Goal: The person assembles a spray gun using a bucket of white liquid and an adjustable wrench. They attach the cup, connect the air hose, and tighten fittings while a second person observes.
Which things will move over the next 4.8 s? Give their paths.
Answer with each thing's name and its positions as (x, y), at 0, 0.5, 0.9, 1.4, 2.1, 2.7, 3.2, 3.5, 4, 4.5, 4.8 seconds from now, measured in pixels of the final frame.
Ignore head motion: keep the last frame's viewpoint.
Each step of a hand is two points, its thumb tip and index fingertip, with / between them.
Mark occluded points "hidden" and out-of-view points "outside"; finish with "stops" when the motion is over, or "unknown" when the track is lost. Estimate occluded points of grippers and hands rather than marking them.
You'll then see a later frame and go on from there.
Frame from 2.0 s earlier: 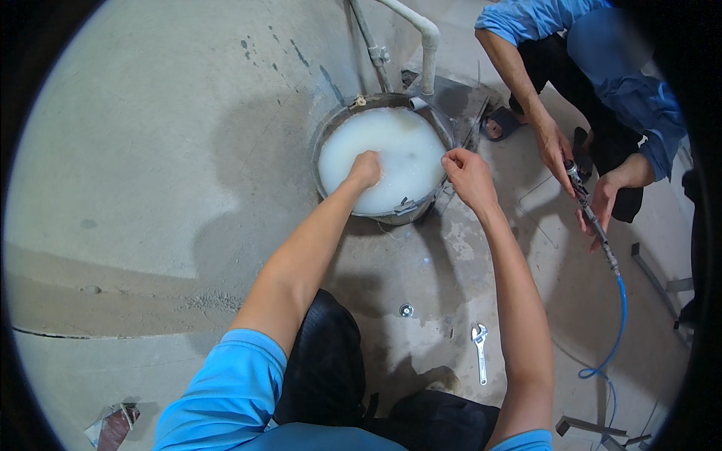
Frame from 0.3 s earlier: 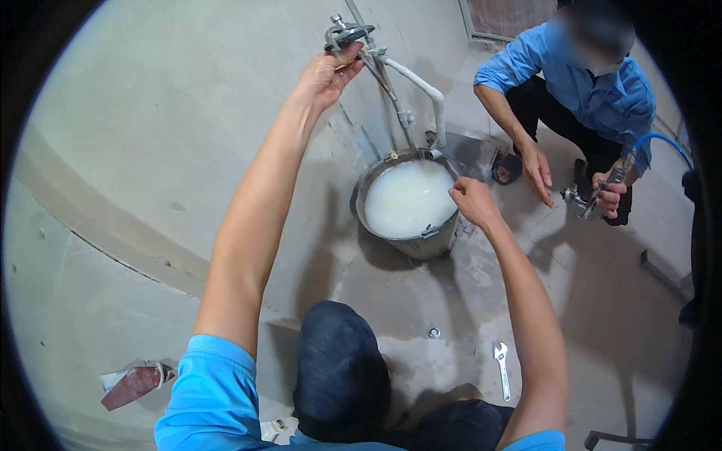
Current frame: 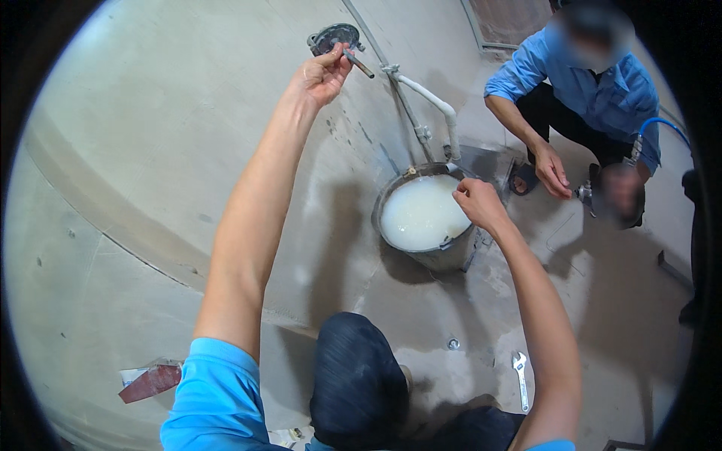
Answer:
metal cup lid with siphon tube: (336, 42) (328, 35) (340, 44) (441, 161) (477, 210) (486, 228) (515, 300) (514, 325) (510, 323) (512, 334) (509, 330)
left hand: (335, 45)/(341, 46) (325, 38)/(330, 37) (345, 54)/(351, 52) (443, 175)/(445, 168) (472, 224)/(480, 215) (489, 243)/(492, 244) (493, 307)/(489, 301) (486, 306)/(483, 298) (483, 300)/(482, 291) stops
right hand: (457, 194)/(461, 194) (454, 187)/(459, 187) (459, 171)/(464, 170) (478, 166)/(482, 175) (472, 180)/(481, 186) (481, 239)/(500, 223) (513, 301)/(523, 307) (510, 338)/(517, 329) (511, 339)/(510, 323) (509, 329)/(518, 327) (513, 326)/(518, 322)

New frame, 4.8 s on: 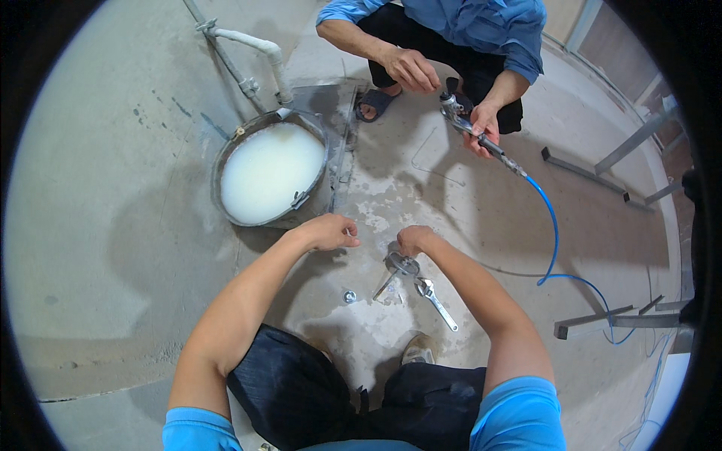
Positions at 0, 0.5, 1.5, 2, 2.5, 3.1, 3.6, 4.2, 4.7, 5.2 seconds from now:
left hand: (357, 245)/(353, 234) (356, 246)/(351, 235) (345, 247)/(339, 239) (345, 247)/(338, 240) (344, 245)/(338, 236) (343, 242)/(337, 233) (346, 243)/(341, 234) (348, 246)/(343, 236) stops
right hand: (404, 256)/(407, 250) (396, 246)/(397, 243) (385, 236)/(381, 232) (380, 218)/(378, 213) (427, 133)/(457, 108) (377, 197)/(379, 197) (385, 215)/(383, 217) stops

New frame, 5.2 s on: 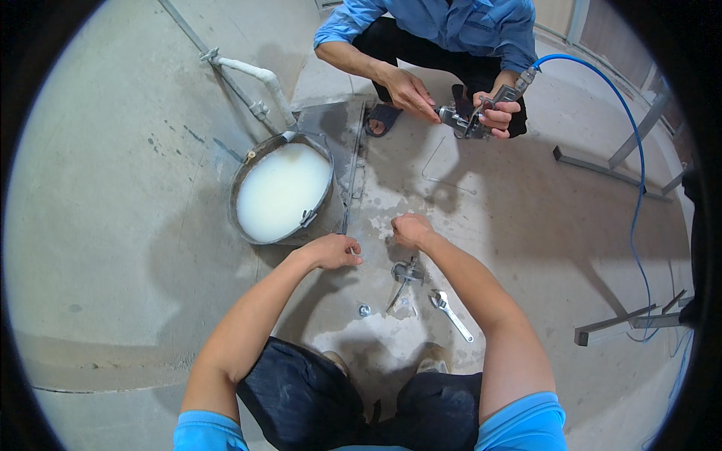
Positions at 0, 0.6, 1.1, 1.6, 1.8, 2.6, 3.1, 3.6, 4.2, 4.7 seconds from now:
metal spray gun with blue air hose: (472, 124) (472, 124) (472, 124) (472, 124) (472, 124) (472, 124) (472, 124) (461, 139) (418, 172) (381, 235)
left hand: (361, 264)/(356, 252) (361, 264)/(356, 255) (361, 264)/(356, 254) (365, 258)/(361, 247) (375, 245)/(372, 238) (381, 251)/(377, 245) (382, 251)/(378, 244) (387, 248)/(383, 242) (382, 172)/(394, 180) (382, 218)/(382, 212)
right hand: (397, 232)/(400, 232) (396, 233)/(398, 232) (397, 234)/(397, 234) (423, 198)/(425, 201) (479, 171)/(478, 170) (493, 142)/(500, 138) (491, 144)/(496, 145) (483, 149)/(489, 143) (437, 181)/(448, 177) (414, 266)/(420, 254)

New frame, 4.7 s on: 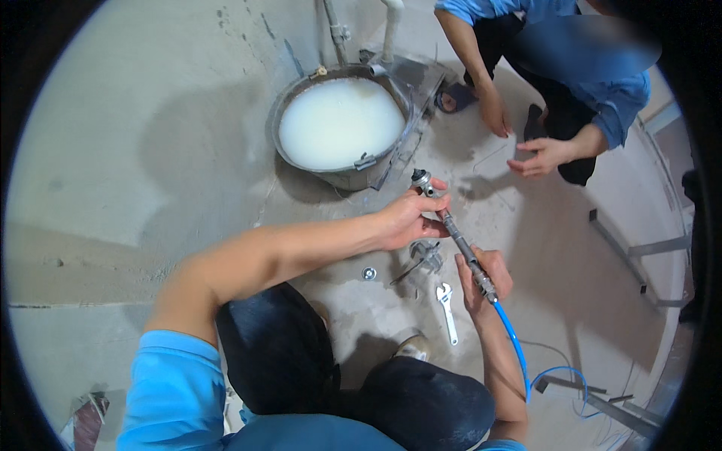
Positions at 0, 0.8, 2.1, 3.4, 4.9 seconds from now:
metal spray gun with blue air hose: (444, 216) (381, 269) (377, 280) stops
left hand: (445, 197)/(442, 190) (380, 254)/(378, 258) (375, 267)/(380, 268) stops
right hand: (457, 259)/(471, 251) (389, 296)/(398, 291) (379, 295)/(378, 276) stops

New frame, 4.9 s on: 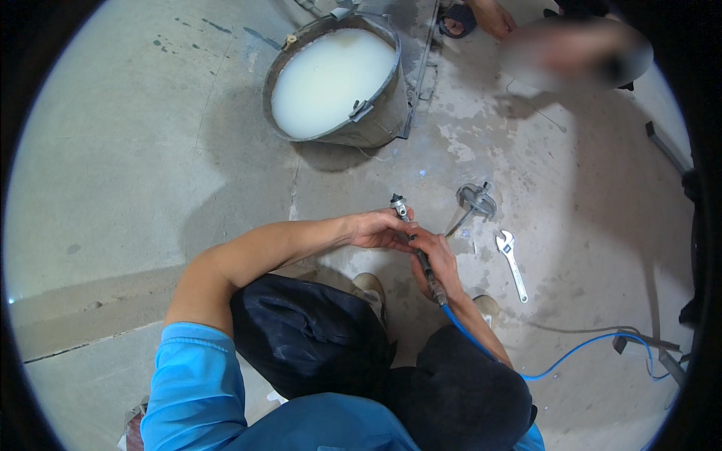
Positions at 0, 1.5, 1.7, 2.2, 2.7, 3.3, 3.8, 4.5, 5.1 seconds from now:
metal spray gun with blue air hose: (413, 238) (434, 226) (433, 226) (445, 230) (440, 229) (442, 246) (439, 247) (431, 265) (427, 245)
left hand: (415, 224)/(415, 223) (430, 195)/(436, 197) (429, 190)/(434, 194) (442, 214)/(449, 201) (445, 213)/(453, 205) (454, 226)/(459, 225) (471, 218)/(473, 223) (462, 234)/(464, 246) (453, 211)/(456, 221)
right hand: (416, 255)/(412, 244) (475, 237)/(459, 232) (472, 237)/(455, 233) (475, 236)/(461, 231) (466, 240)/(433, 255) (472, 211)/(480, 228) (476, 188)/(491, 214) (471, 210)/(483, 236) (467, 193)/(469, 209)

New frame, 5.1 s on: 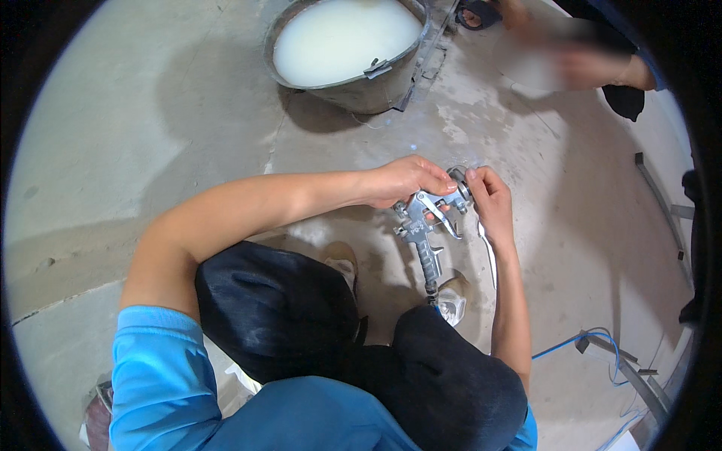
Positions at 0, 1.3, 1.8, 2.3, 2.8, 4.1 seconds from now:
left hand: (454, 187)/(453, 199) (445, 198)/(447, 208) (441, 188)/(444, 198) (437, 176)/(442, 187) (437, 178)/(444, 187) (441, 191)/(448, 200)
right hand: (468, 174)/(465, 189) (469, 197)/(468, 195) (477, 188)/(473, 196) (465, 209)/(460, 205) (461, 186)/(456, 176) (476, 194)/(476, 197)

